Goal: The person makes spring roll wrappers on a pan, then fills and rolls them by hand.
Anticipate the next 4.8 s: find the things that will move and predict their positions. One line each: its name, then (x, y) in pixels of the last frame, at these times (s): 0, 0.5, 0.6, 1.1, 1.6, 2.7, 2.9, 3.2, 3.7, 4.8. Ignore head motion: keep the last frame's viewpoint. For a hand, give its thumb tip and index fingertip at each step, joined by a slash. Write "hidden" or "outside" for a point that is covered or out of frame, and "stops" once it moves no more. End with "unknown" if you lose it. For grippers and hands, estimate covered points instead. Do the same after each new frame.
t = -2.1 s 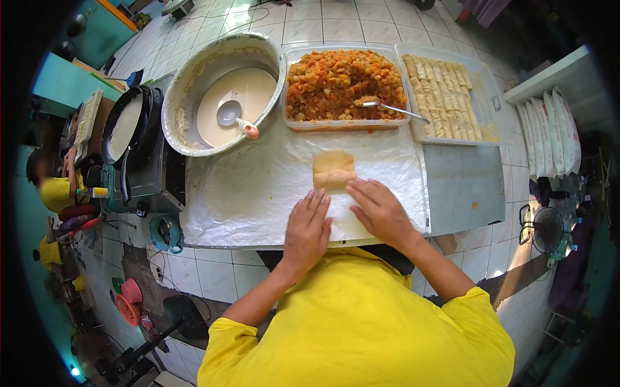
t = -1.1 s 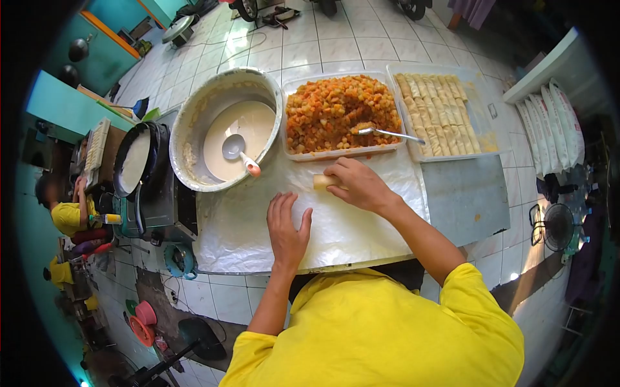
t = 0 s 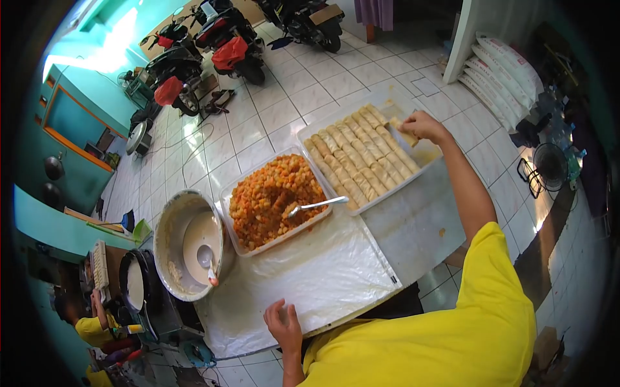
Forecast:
black frying pan: (134, 283) (134, 283) (134, 283) (134, 283) (134, 283) (134, 283) (134, 283) (134, 283) (134, 283) (171, 275)
round spring roll wrapper: (135, 283) (135, 283) (135, 283) (135, 283) (135, 283) (135, 283) (135, 283) (135, 283) (135, 283) (165, 277)
left hand: (291, 306)/(283, 302) (294, 307)/(288, 304) (294, 307)/(288, 305) (292, 308)/(286, 305) (292, 309)/(286, 307) (290, 310)/(284, 308) (286, 312)/(279, 310) (179, 361)/(174, 359) (139, 328)/(150, 314) (248, 341)/(252, 339)
right hand: (396, 127)/(401, 128) (390, 131)/(395, 128) (390, 126)/(392, 121) (382, 122)/(370, 118) (367, 130)/(355, 127) (335, 149)/(320, 148) (329, 154)/(314, 153) (342, 146)/(319, 139) (344, 196)/(327, 185) (151, 342)/(133, 333)

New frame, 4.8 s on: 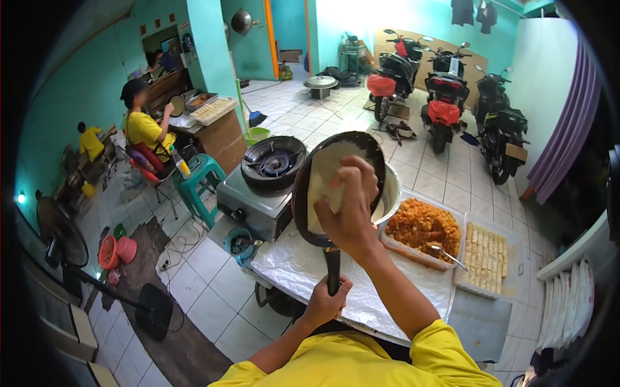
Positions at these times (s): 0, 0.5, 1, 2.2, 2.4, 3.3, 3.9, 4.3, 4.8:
black frying pan: (338, 189) (303, 208) (230, 201) (271, 153) stops
round spring roll wrapper: (332, 184) (312, 202) (387, 294) stops
left hand: (350, 283)/(346, 285) (337, 291)/(331, 290) (296, 282)/(295, 285) (241, 220)/(234, 210) (240, 223)/(233, 211) (233, 221)/(229, 211) (234, 221)/(230, 214) (246, 217)/(243, 209) (338, 302)/(338, 291)
right hand: (322, 200)/(336, 179) (331, 240)/(342, 230) (414, 323)/(416, 320) (436, 298)/(437, 287) (433, 299)/(435, 288) (412, 310)/(413, 298) (419, 306)/(421, 293) (432, 301)/(436, 288) (454, 290)/(456, 280)

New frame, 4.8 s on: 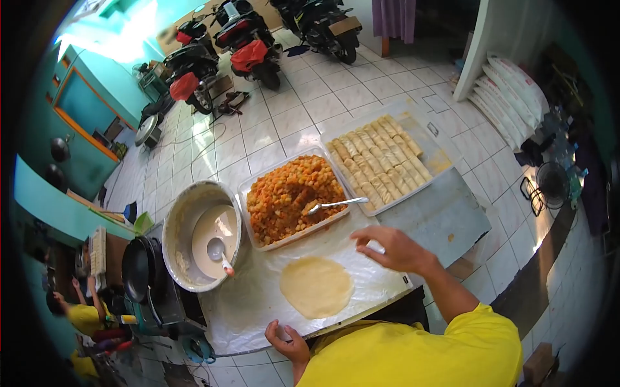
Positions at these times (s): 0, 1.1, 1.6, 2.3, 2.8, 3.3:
left hand: (286, 329)/(276, 323) (285, 314)/(266, 316) (283, 316)/(270, 313) (279, 317)/(267, 316) (280, 315)/(268, 314) (283, 311)/(270, 310)
right hand: (361, 250)/(355, 236) (411, 152)/(419, 136) (396, 140)/(407, 122) (376, 195)/(374, 179) (394, 266)/(394, 254) (394, 269)/(399, 255)

